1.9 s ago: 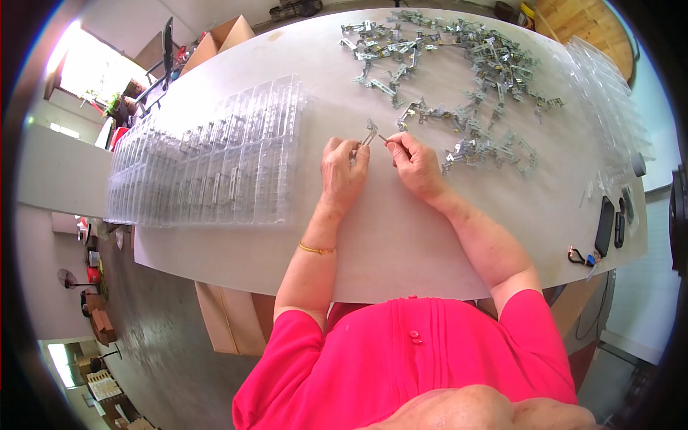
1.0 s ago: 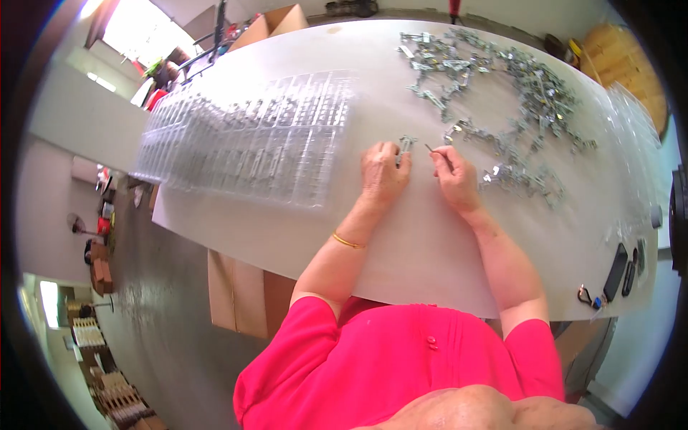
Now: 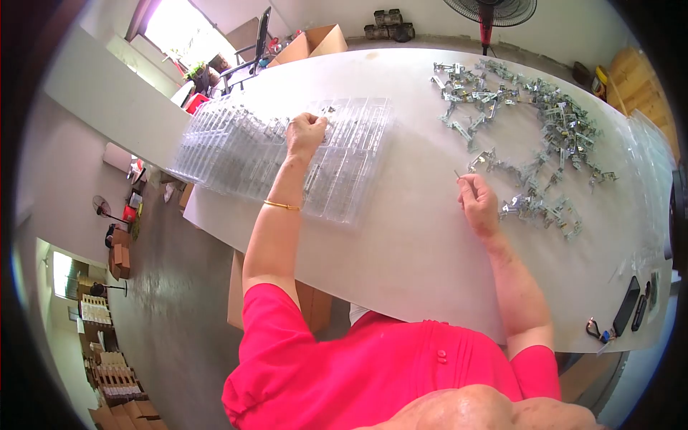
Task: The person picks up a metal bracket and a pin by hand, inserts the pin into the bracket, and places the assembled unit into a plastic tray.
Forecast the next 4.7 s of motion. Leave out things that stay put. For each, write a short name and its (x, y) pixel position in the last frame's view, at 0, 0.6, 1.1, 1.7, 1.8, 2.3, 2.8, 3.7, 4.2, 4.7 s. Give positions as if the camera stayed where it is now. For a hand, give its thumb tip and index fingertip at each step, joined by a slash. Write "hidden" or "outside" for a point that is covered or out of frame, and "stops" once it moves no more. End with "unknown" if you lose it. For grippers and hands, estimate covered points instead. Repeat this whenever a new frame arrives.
thin metal pin: (458, 175) (457, 176) (449, 181) (440, 199) (443, 199) (441, 194) (465, 173) (460, 176) (458, 174) (464, 172)
bent metal bracket: (324, 114) (330, 117) (351, 114) hidden hidden hidden hidden hidden hidden hidden
bent metal bracket: (480, 160) (480, 160) (480, 160) (483, 156) (482, 156) (458, 131) (444, 171) (441, 172) (448, 179) (454, 187)
left hand: (324, 119)/(319, 125) (331, 121)/(325, 123) (362, 113)/(355, 114) (484, 161)/(466, 152) (484, 165)/(466, 156) (458, 145)/(450, 144) (445, 182)/(436, 179) (438, 183)/(432, 178) (442, 190)/(441, 180) (448, 197)/(449, 187)
right hand: (461, 181)/(459, 184) (460, 181)/(458, 185) (456, 188)/(456, 187) (443, 203)/(444, 201) (442, 203)/(444, 199) (449, 199)/(450, 198) (468, 178)/(465, 181) (463, 180)/(463, 182) (463, 180)/(462, 177) (466, 182)/(468, 182)

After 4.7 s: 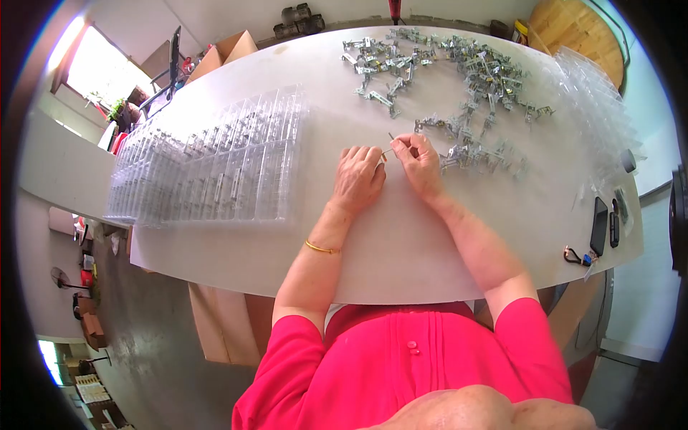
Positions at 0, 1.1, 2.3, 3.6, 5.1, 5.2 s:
thin metal pin: (391, 137) (387, 141) (400, 134) (385, 144) (375, 147) (374, 147)
bent metal bracket: (384, 154) (365, 141) (380, 154) (357, 147) (372, 154) (373, 157)
left hand: (380, 166)/(378, 155) (365, 153)/(356, 148) (374, 165)/(374, 156) (354, 142)/(362, 138) (369, 151)/(369, 162) (371, 153)/(371, 162)
right hand: (395, 145)/(397, 145) (390, 147)/(391, 150) (397, 139)/(394, 145) (388, 146)/(383, 151) (382, 153)/(381, 147) (381, 154)/(378, 150)

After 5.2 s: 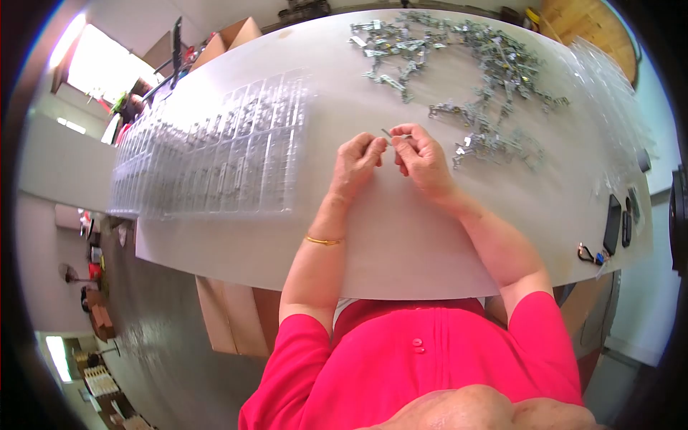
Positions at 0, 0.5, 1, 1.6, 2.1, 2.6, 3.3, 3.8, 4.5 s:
thin metal pin: (386, 133) (401, 121) (389, 132) (387, 130) (397, 122) (404, 118) (398, 127) stops
bent metal bracket: (386, 144) (390, 144) (375, 136) (391, 145) (390, 148) (391, 134) (385, 127) (390, 128) (381, 136)
left hand: (383, 140)/(383, 149) (388, 142)/(387, 154) (366, 129)/(375, 144) (389, 144)/(385, 152) (401, 150)/(389, 152) (379, 141)/(378, 141) (384, 139)/(376, 133) (387, 141)/(379, 136) (373, 141)/(365, 142)
right hand: (394, 141)/(391, 137) (405, 128)/(404, 127) (395, 137)/(394, 142) (401, 137)/(394, 134) (402, 127)/(399, 129) (410, 121)/(406, 124) (403, 133)/(404, 132) (402, 136)/(403, 137) (405, 136)/(403, 138)

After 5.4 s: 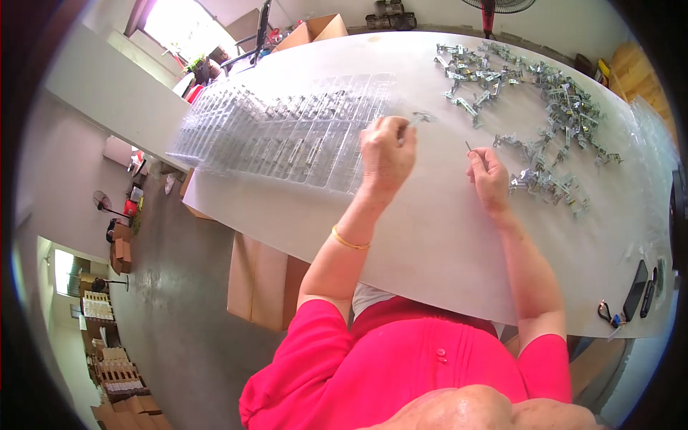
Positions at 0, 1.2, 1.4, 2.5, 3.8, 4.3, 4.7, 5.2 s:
thin metal pin: (469, 147) (466, 148) (464, 150) (435, 171) (470, 149) (467, 150) (471, 153) (466, 146)
bent metal bracket: (414, 121) (331, 151) hidden hidden (336, 153) stops
bent metal bracket: hidden hidden hidden (534, 173) (450, 143) (449, 143) (453, 146) (455, 150)
left hand: (412, 130)/(407, 128) (331, 151)/(324, 154) (343, 146)/(335, 148) (531, 178)/(533, 177) (440, 148)/(439, 147) (437, 148)/(437, 146) (440, 149)/(443, 148) (444, 150)/(447, 150)
right hand: (471, 153)/(469, 157) (469, 155)/(467, 159) (469, 157)/(467, 158) (438, 188)/(447, 182) (472, 153)/(467, 154) (470, 155)/(467, 158) (470, 155)/(469, 152) (468, 153)/(467, 157)

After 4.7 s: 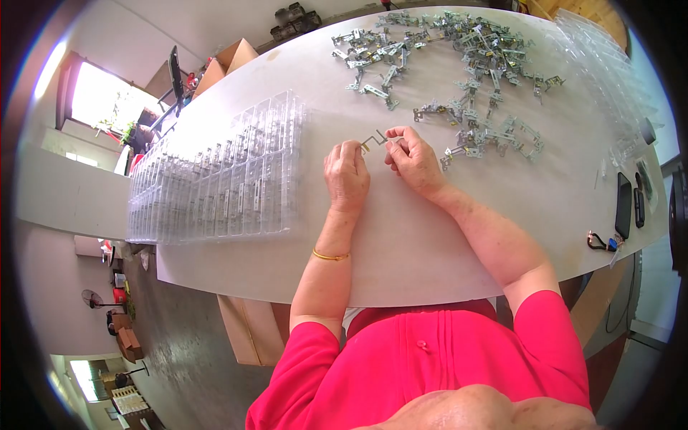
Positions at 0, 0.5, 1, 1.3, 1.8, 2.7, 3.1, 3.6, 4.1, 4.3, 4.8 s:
thin metal pin: (390, 141) (383, 135) (383, 134) (380, 139) (382, 142) (393, 126) (385, 136) (396, 123) (385, 133) (373, 138) (374, 141)
right hand: (389, 143)/(388, 139) (387, 142)/(388, 145) (387, 140)/(386, 145) (384, 143)/(387, 150) (386, 144)/(385, 143) (394, 131)/(391, 133) (388, 142)/(388, 141) (400, 126)/(394, 130) (386, 136)/(385, 139) (378, 143)/(377, 147) (377, 145)/(378, 149)

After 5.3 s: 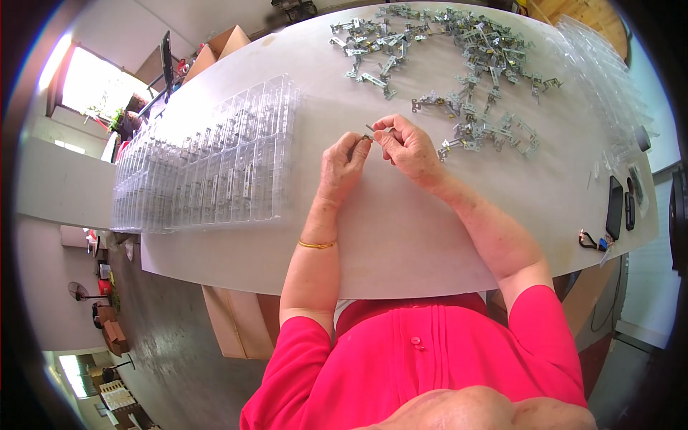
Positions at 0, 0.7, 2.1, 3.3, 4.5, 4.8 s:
thin metal pin: (370, 128) (382, 112) (374, 129) (374, 124) (375, 133) (378, 131)
bent metal bracket: (364, 140) (362, 135) (374, 151) (364, 123) (361, 133) (357, 132)
left hand: (368, 141)/(364, 145) (361, 136)/(365, 146) (384, 151)/(376, 154) (367, 137)/(364, 134) (361, 139)/(353, 140) (359, 138)/(349, 142)
right hand: (376, 134)/(376, 131) (386, 120)/(386, 123) (378, 130)/(375, 133) (383, 129)/(384, 125) (384, 138)/(382, 137) (385, 134)/(382, 133)

